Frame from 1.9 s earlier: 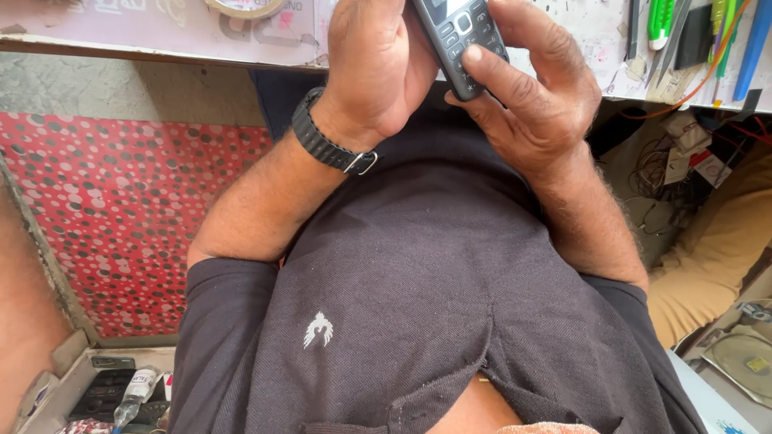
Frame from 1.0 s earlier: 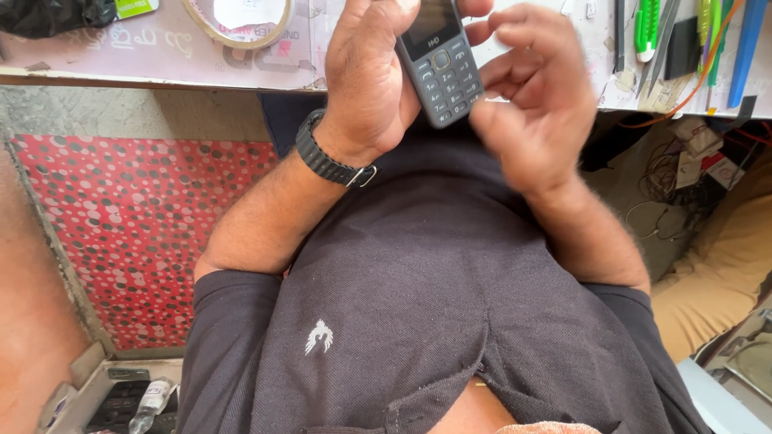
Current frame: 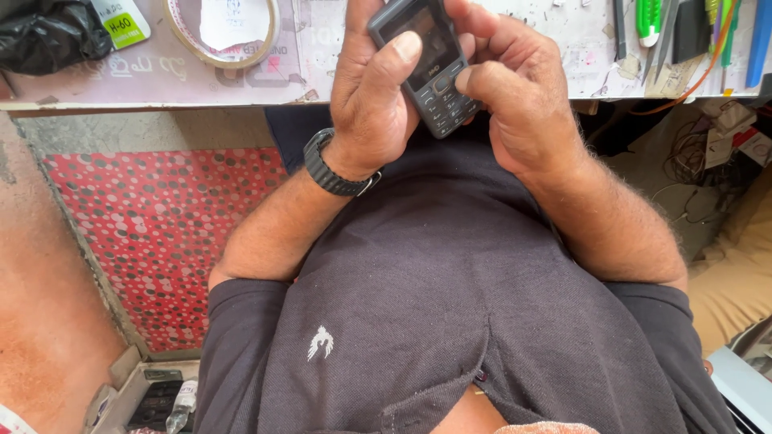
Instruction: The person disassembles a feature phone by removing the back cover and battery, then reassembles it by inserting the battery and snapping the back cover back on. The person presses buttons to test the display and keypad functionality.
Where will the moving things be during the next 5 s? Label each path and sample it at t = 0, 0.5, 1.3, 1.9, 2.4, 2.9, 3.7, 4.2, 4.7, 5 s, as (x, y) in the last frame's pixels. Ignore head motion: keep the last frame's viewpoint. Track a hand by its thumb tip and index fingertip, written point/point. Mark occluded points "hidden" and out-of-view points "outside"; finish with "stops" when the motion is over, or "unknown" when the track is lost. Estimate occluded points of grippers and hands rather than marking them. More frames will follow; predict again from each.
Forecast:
black keypad feature phone: (429, 64) (412, 58) (437, 78) (425, 61) (415, 57) (416, 60) (412, 64) (422, 74) (418, 79) (417, 83)
left hand: (405, 43)/outside (379, 38)/outside (416, 64)/(437, 5) (391, 31)/(416, 16) (376, 29)/(411, 36) (380, 21)/(408, 31) (375, 27)/(401, 20) (389, 37)/(423, 11) (407, 25)/(432, 26) (407, 25)/(430, 25)
right hand: (468, 78)/(444, 17) (411, 139)/(461, 43) (472, 95)/(450, 30) (422, 141)/(464, 53) (428, 118)/(405, 106) (428, 111)/(411, 111) (442, 117)/(462, 52) (458, 75)/(451, 77) (452, 86)/(447, 83) (450, 88)/(448, 84)

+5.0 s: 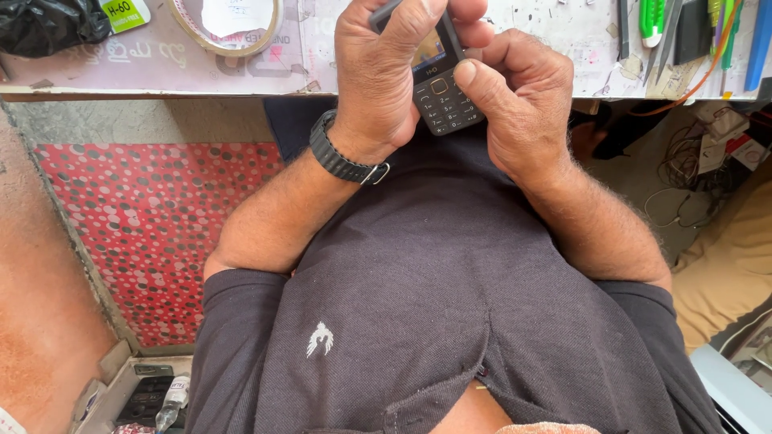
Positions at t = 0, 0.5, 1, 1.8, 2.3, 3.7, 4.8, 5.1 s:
black keypad feature phone: (432, 65) (431, 65) (431, 65) (423, 61) (468, 51) (482, 49) (501, 74) (508, 52)
left hand: (425, 0)/(449, 2) outside/(451, 5) outside/(441, 3) outside/(427, 12) (436, 44)/outside (443, 9)/(454, 32) (457, 53)/(462, 36) (483, 75)/(489, 39)
right hand: (466, 71)/(463, 68) (470, 69)/(466, 77) (471, 75)/(459, 67) (458, 109)/(467, 45) (509, 85)/(526, 43) (507, 66)/(522, 24) (532, 101)/(535, 56) (511, 62)/(529, 34)

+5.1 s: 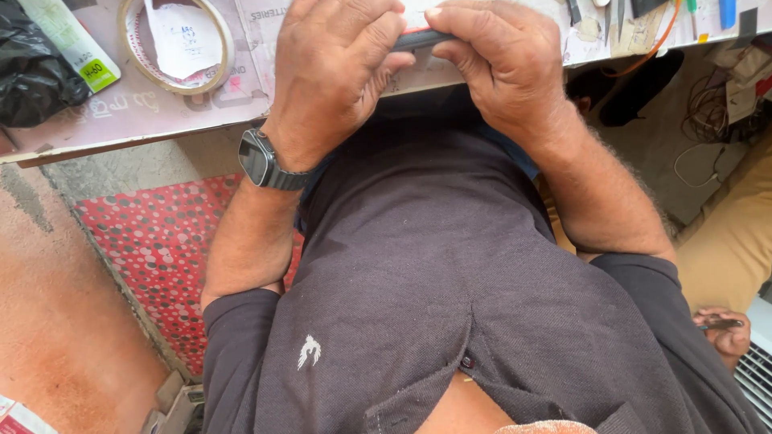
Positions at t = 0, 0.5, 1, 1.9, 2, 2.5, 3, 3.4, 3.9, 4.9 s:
black keypad feature phone: (419, 35) (431, 37) (419, 34) (402, 32) (403, 32) (400, 27) (400, 22) (399, 22) (411, 43) (410, 46)
left hand: (401, 62)/(393, 26) (414, 56)/(415, 22) (409, 53)/(392, 29) (390, 39)/outside (392, 39)/outside (387, 33)/outside (380, 30)/outside (368, 29)/outside (402, 44)/outside (404, 44)/outside
right hand: (427, 44)/(435, 13) (433, 46)/(433, 25) (429, 44)/(432, 23) (434, 44)/(417, 45) (438, 41)/(418, 43) (439, 39)/(419, 26) (443, 64)/(423, 6) (387, 90)/outside (428, 35)/(420, 22) (424, 36)/(421, 29)

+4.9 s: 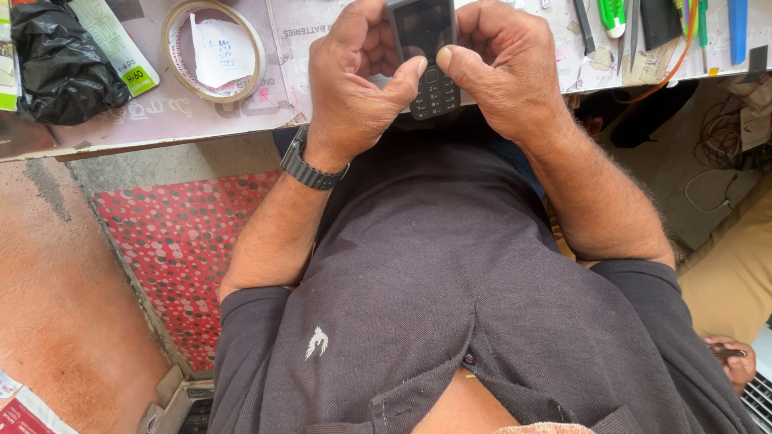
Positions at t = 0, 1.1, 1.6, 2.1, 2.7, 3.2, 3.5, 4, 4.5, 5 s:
black keypad feature phone: (428, 58) (432, 73) (430, 79) (426, 70) (418, 63) (422, 62) (417, 57) (434, 38) (438, 28) (429, 19)
left hand: (423, 56)/(407, 2) (414, 31)/(426, 21) (413, 37)/(424, 34) (397, 24)/(395, 68) (387, 23)/(382, 64) (395, 15)/(402, 26) (379, 10)/(389, 35) (375, 12)/outside (395, 14)/outside (396, 9)/outside
right hand: (442, 50)/(439, 43) (450, 18)/(451, 42) (449, 22)/(456, 52) (446, 35)/(455, 56) (443, 77)/(431, 67) (441, 9)/(444, 33) (422, 30)/(431, 25) (436, 98)/outside (473, 73)/(427, 10) (469, 72)/(424, 2)

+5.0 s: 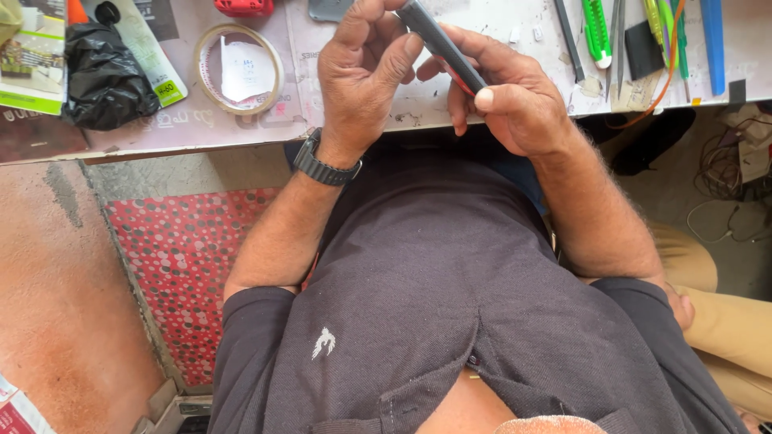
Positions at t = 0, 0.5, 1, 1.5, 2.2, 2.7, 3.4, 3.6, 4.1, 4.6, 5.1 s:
black keypad feature phone: (446, 51) (445, 50) (446, 68) (449, 80) (445, 88) (438, 89) (420, 95) (420, 95) (416, 91) (416, 90) (424, 83)
left hand: (417, 42)/outside (420, 45)/outside (428, 61)/(415, 25) (438, 77)/(420, 59) (437, 85)/(413, 74) (442, 93)/(410, 69) (420, 96)/(396, 88) (420, 96)/(396, 88) (424, 96)/(393, 89) (418, 91)/(395, 84) (420, 85)/(414, 62)
right hand: (481, 98)/(442, 36) (470, 101)/(441, 32) (466, 94)/(442, 30) (465, 116)/(441, 53) (465, 123)/(440, 64) (464, 117)/(431, 61) (452, 111)/(418, 76) (450, 109)/(417, 76) (445, 106)/(414, 74) (446, 104)/(415, 71) (450, 94)/(421, 70)

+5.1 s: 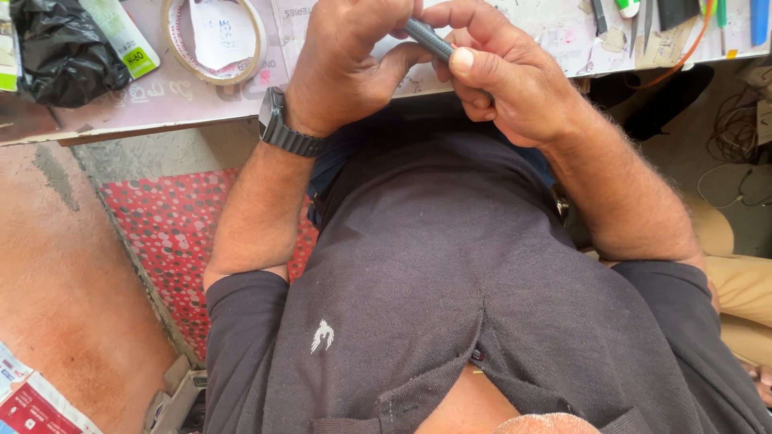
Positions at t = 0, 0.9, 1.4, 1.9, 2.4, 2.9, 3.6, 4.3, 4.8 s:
black keypad feature phone: (432, 42) (464, 44) (465, 34) (472, 51) (468, 20) (514, 77) (508, 95) (473, 41) (463, 48)
left hand: (426, 47)/(420, 16) (408, 24)/outside (428, 33)/outside (453, 44)/outside (460, 14)/outside (507, 79)/(481, 67) (515, 105)/(488, 98) (489, 50)/(428, 32) (461, 32)/outside
right hand: (463, 55)/(428, 27) (518, 14)/outside outside/(454, 26) (495, 79)/(430, 48) (436, 69)/outside (486, 73)/(473, 29) (466, 86)/(453, 58) (436, 86)/(455, 19) (512, 45)/outside

